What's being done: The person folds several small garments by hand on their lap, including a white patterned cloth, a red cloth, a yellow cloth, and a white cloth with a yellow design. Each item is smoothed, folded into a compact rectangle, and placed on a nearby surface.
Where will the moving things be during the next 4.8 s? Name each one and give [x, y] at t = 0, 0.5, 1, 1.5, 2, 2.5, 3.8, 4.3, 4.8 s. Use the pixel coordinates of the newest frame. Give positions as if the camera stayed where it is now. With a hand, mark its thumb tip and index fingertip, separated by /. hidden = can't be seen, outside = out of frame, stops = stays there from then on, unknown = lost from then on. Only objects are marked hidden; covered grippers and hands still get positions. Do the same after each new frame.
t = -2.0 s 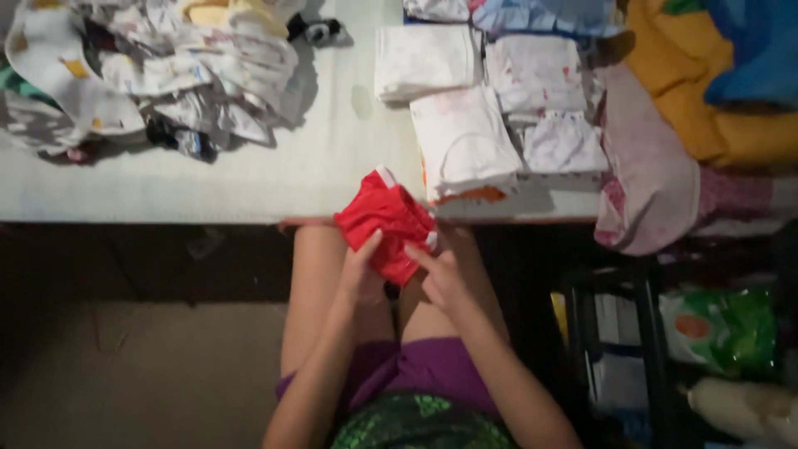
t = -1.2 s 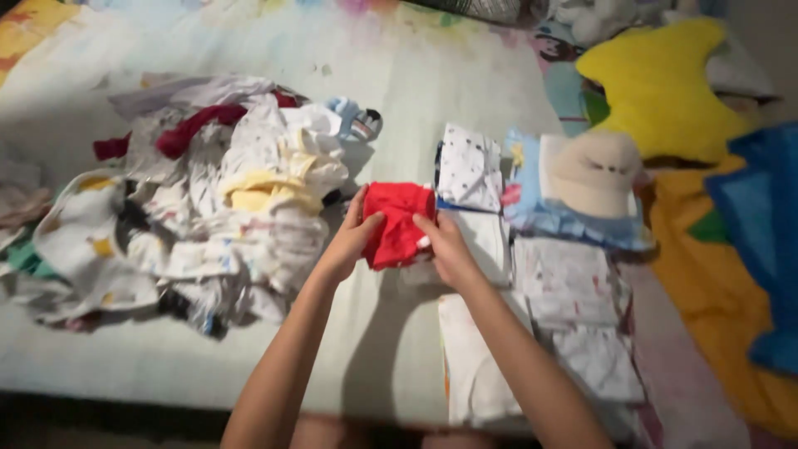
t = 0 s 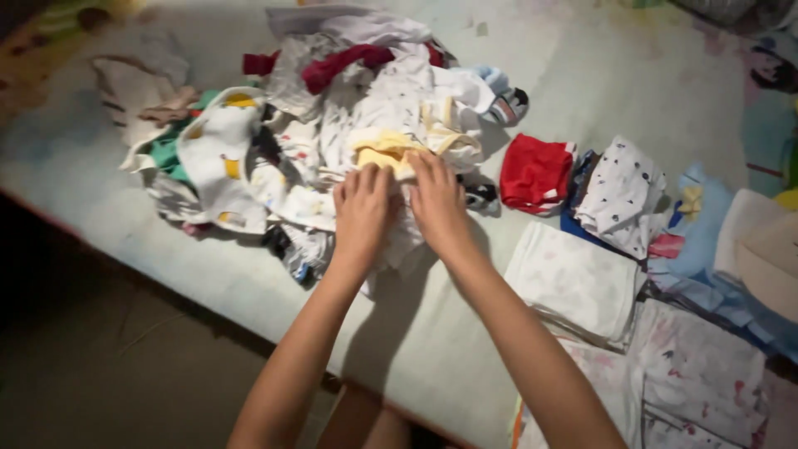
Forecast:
yellow and white baby underpants: [388, 153] [409, 183] [384, 350] outside outside outside outside outside outside
left hand: [396, 200]/[389, 170] [409, 218]/[407, 207] [359, 312]/[383, 277] outside/[381, 390] outside/[396, 448] outside [388, 432]/[401, 430] [406, 430]/[408, 436] outside
right hand: [411, 190]/[407, 157] [429, 215]/[426, 207] [387, 372]/[386, 363] outside outside outside/[487, 447] outside outside outside

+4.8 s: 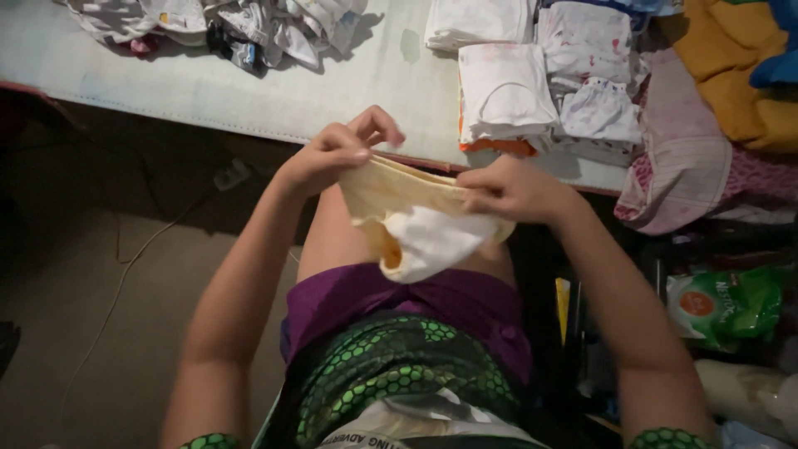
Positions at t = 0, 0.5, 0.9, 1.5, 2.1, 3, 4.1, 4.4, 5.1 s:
yellow and white baby underpants: [418, 218] [420, 174] [452, 140] [429, 161] [380, 218] [377, 238] [367, 225] [365, 225] [355, 229]
left hand: [371, 150]/[362, 182] [387, 165]/[360, 164] [402, 162]/[403, 158] [390, 124]/[387, 106] [333, 259]/[352, 256] [352, 190]/[346, 208] [353, 269]/[343, 236] [339, 279]/[342, 255] [367, 222]/[359, 205]
right hand: [464, 210]/[446, 189] [462, 193]/[486, 173] [491, 167]/[511, 160] [484, 150]/[493, 127] [431, 255]/[410, 234] [402, 185]/[396, 186] [394, 261]/[390, 231] [411, 268]/[394, 257] [364, 212]/[354, 181]

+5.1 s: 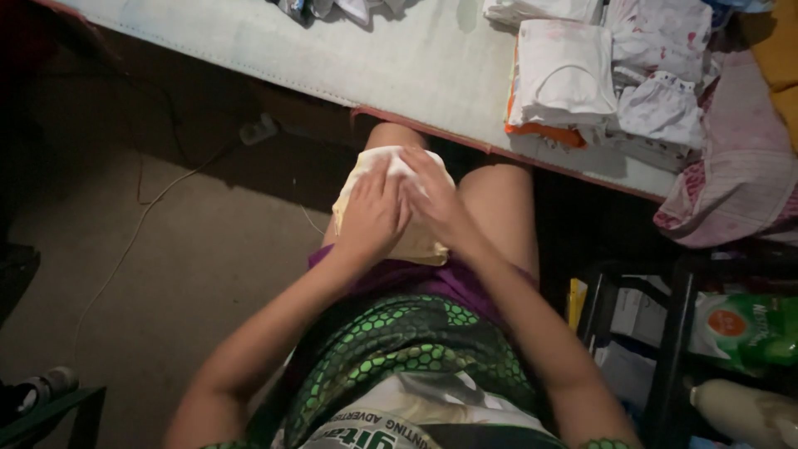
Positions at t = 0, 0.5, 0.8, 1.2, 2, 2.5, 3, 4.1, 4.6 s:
yellow and white baby underpants: [394, 202] [398, 207] [397, 204] [399, 204] [390, 184] [395, 185] [391, 184] [398, 178] [384, 181]
left hand: [406, 197]/[400, 178] [395, 264]/[398, 205] [335, 248]/[365, 221] [366, 233]/[376, 208] [359, 174]/[346, 155] [383, 212]/[390, 185] [405, 244]/[421, 211] [369, 183]/[366, 176] [374, 181]/[342, 155]
right hand: [406, 186]/[400, 153] [395, 209]/[394, 171] [438, 273]/[408, 224] [449, 248]/[421, 225] [438, 163]/[446, 139] [437, 189]/[433, 190] [436, 185]/[443, 181] [435, 178]/[437, 159] [416, 175]/[406, 150]

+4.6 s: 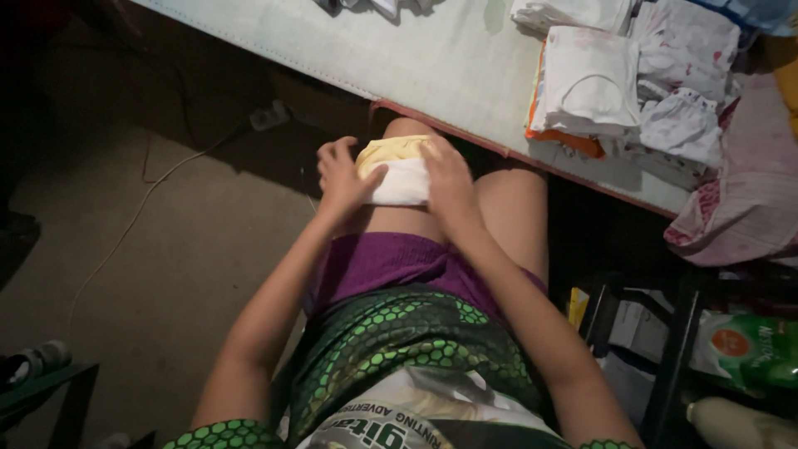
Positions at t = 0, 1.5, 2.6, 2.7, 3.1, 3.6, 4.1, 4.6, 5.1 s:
yellow and white baby underpants: [395, 171] [416, 174] [408, 167] [407, 167] [429, 172] [621, 191] [679, 246] [711, 152] [699, 145]
left hand: [385, 171]/[354, 141] [389, 143]/[375, 155] [435, 202]/[436, 158] [434, 202]/[434, 153] [435, 186]/[400, 136] [585, 175]/[577, 136] [665, 209]/[661, 220] [709, 146]/[676, 135] [670, 138]/[685, 102]
right hand: [429, 167]/[420, 141] [426, 162]/[428, 158] [443, 177]/[449, 158] [438, 178]/[447, 163] [433, 178]/[436, 173] [621, 213]/[649, 185] [701, 248]/[721, 187] [741, 140]/[735, 132] [701, 133]/[713, 129]

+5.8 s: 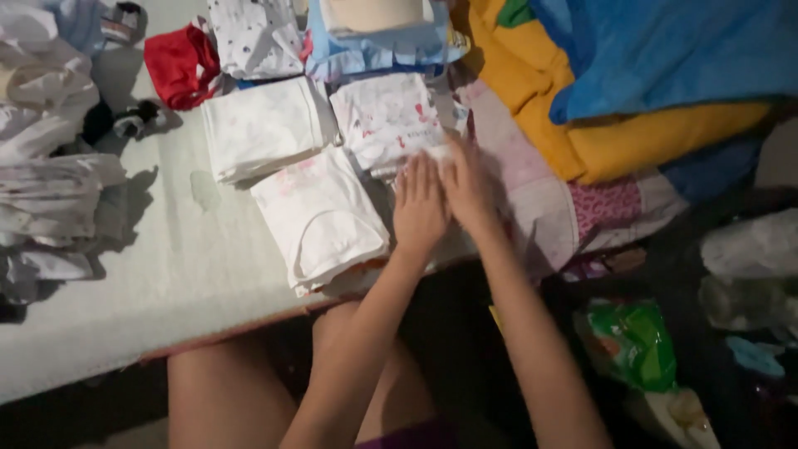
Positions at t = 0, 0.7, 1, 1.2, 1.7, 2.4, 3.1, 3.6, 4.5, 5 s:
yellow and white baby underpants: [439, 181] [422, 217] stops
white bib with yellow crowns: hidden outside outside outside outside outside [233, 430] [304, 396] outside [241, 446]
left hand: [449, 195]/[434, 160] [400, 195]/[383, 151] [180, 228]/[121, 200] [69, 257]/outside outside outside outside/[196, 383] [276, 389]/[266, 363] [180, 432]/[189, 409] outside/[186, 448]
right hand: [445, 161]/[446, 133] [400, 148]/[401, 104] [176, 221]/[144, 191] [54, 261]/[19, 237] outside outside [146, 443]/[148, 409] [282, 367]/[267, 362] outside [239, 444]/[234, 431]

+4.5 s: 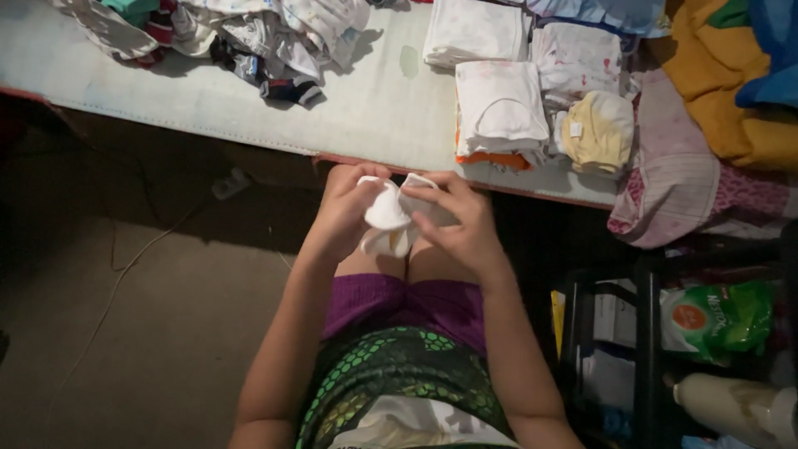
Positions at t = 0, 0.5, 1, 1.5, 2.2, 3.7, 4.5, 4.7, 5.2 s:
white bib with yellow crowns: [397, 215] [414, 217] [429, 224] [425, 229] [425, 228] [410, 224] [410, 218] [414, 222] [430, 231]
left hand: [385, 184]/[390, 177] [417, 209]/[400, 183] [426, 216]/[427, 209] [420, 211]/[420, 194] [418, 217]/[417, 205] [394, 198]/[407, 197] [395, 195]/[408, 192] [410, 202]/[416, 189] [376, 217]/[389, 210]
right hand: [405, 215]/[400, 190] [421, 208]/[424, 196] [435, 204]/[442, 173] [435, 215]/[423, 202] [423, 216]/[420, 199] [407, 227]/[411, 216] [407, 227]/[417, 217] [414, 220]/[416, 214] [496, 187]/[505, 172]

